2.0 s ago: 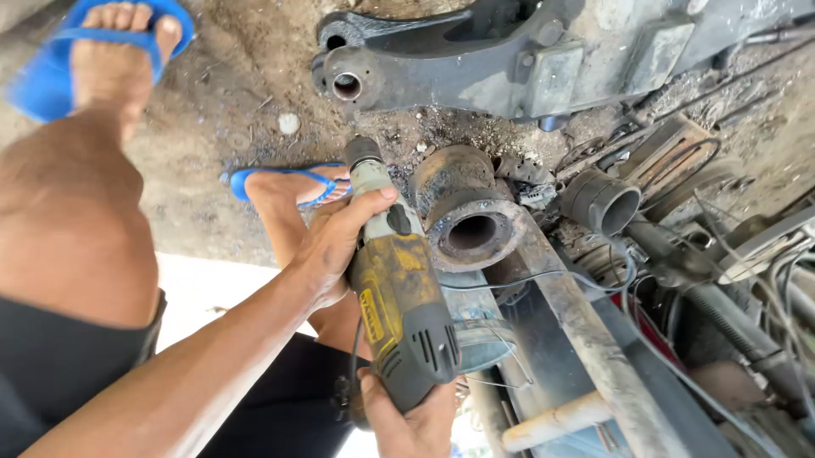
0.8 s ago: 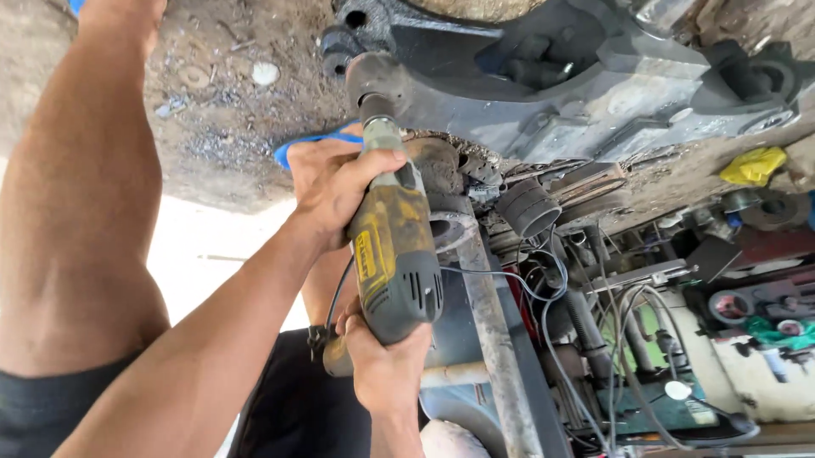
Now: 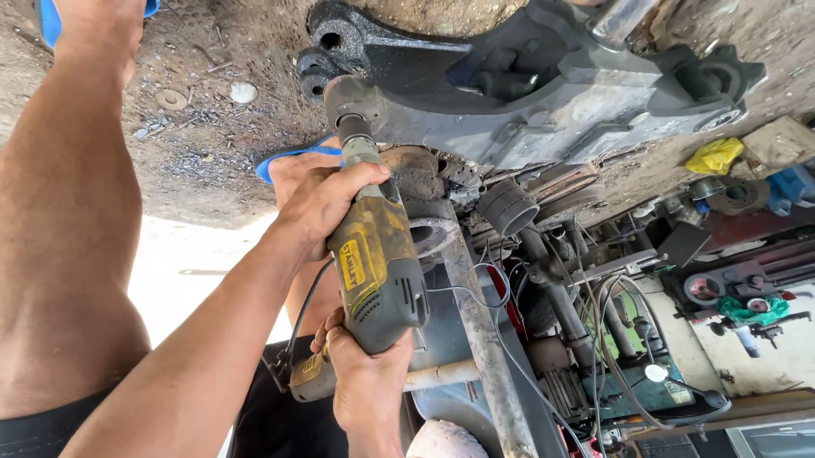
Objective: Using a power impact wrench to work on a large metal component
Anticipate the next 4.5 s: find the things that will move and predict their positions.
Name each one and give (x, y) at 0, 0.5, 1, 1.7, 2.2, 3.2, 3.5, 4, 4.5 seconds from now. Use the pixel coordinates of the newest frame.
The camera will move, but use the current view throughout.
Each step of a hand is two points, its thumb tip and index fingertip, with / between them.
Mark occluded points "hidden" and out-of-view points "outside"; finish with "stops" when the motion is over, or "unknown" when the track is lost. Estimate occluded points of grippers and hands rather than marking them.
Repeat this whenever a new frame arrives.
right hand: (331, 327)/(342, 325) (328, 329)/(333, 328) (323, 335)/(336, 321) (328, 311)/(346, 299) (325, 331)/(347, 318) (327, 326)/(339, 323) (324, 335)/(326, 336) (320, 337)/(322, 338) (322, 332)/(333, 323)

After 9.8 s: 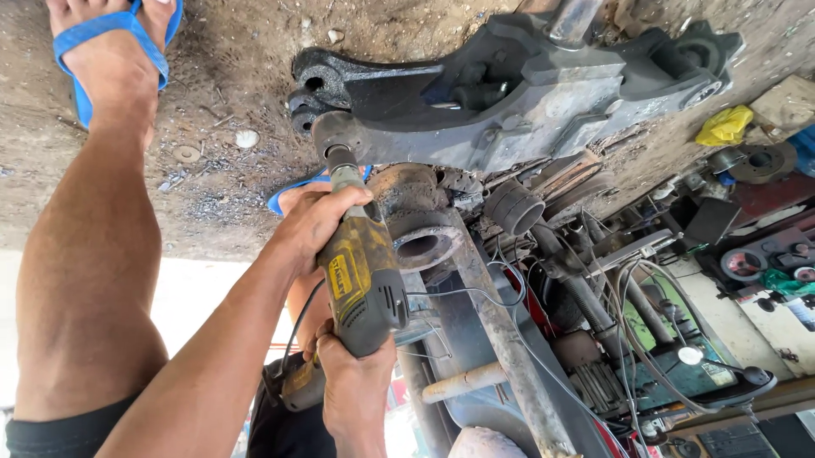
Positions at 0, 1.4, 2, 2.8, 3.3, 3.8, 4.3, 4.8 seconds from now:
left hand: (370, 196)/(365, 204) (367, 198)/(364, 208) (367, 201)/(349, 201) (371, 201)/(354, 213) (367, 205)/(355, 206) (368, 205)/(345, 207) (369, 205)/(351, 202) (372, 206)/(361, 209)
right hand: (322, 334)/(325, 338) (324, 338)/(326, 338) (321, 338)/(329, 322) (322, 338)/(326, 333) (319, 336)/(326, 328) stops

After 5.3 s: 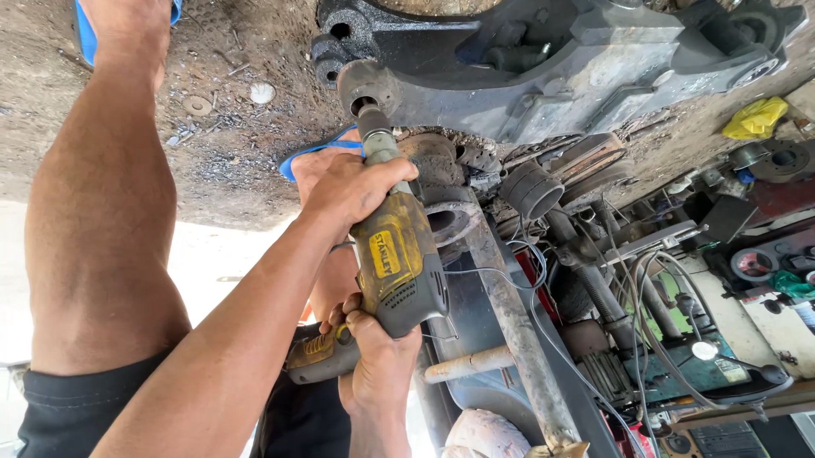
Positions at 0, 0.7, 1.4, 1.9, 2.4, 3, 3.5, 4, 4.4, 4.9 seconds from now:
left hand: (416, 172)/(385, 196) (409, 167)/(385, 176) (409, 173)/(395, 188) (408, 163)/(389, 166) (405, 168)/(397, 161) (403, 168)/(392, 159) (403, 170)/(388, 168) (403, 170)/(397, 181) (403, 168)/(397, 174) (400, 164)/(392, 159)
right hand: (347, 309)/(353, 305) (348, 309)/(357, 295) (345, 309)/(357, 296) (351, 308)/(358, 298) (353, 310)/(357, 299) (347, 310)/(355, 296) (348, 310)/(356, 301) (348, 308)/(359, 295) (346, 310)/(354, 294) (346, 311)/(353, 284)

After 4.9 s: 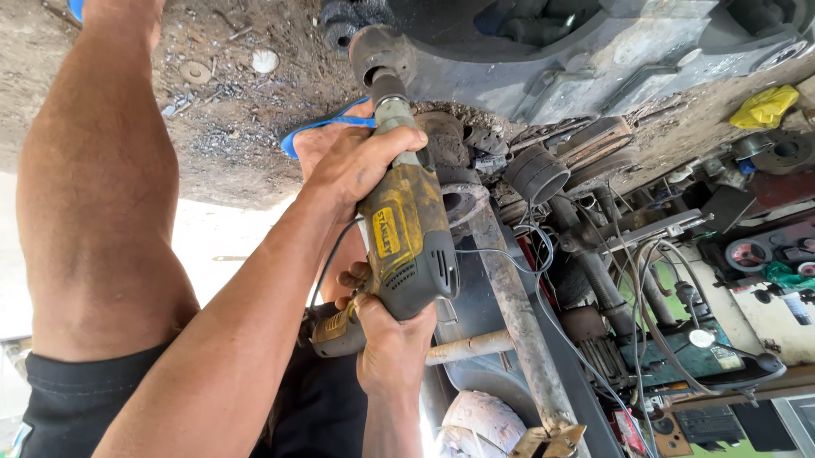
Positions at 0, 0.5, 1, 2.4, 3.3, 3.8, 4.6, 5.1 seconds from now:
left hand: (421, 139)/(412, 134) (424, 142)/(416, 145) (428, 146)/(411, 166) (425, 148)/(414, 165) (425, 145)/(417, 161) (424, 143)/(414, 155) (428, 133)/(407, 131) (437, 151)/(385, 186)
right hand: (360, 292)/(367, 265) (363, 293)/(369, 277) (361, 290)/(368, 283) (358, 290)/(367, 284) (366, 294)/(369, 286) (362, 289)/(367, 285) (368, 293)/(375, 284) (373, 299)/(378, 287)

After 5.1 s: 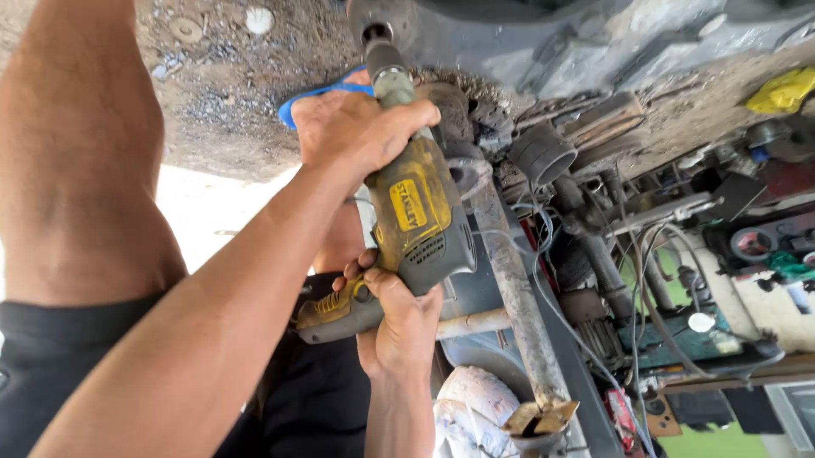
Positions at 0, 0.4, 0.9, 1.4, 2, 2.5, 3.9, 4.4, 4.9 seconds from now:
yellow and gray Stanley power drill: (411, 178) (426, 278) (458, 317) (426, 283) (421, 251) (400, 258) (358, 359) (383, 352) (428, 376)
left hand: (440, 113)/(384, 152) (454, 226)/(427, 229) (467, 294)/(456, 269) (443, 250)/(431, 228) (437, 214)/(436, 207) (417, 208)/(413, 206) (351, 331)/(356, 320) (382, 334)/(382, 319) (444, 333)/(444, 317)
right hand: (368, 270)/(375, 258) (386, 363)/(394, 326) (423, 381)/(434, 343) (389, 354)/(400, 327) (399, 332)/(389, 308) (424, 324)/(411, 345) (365, 429)/(380, 434) (377, 413)/(390, 415) (418, 438)/(437, 400)

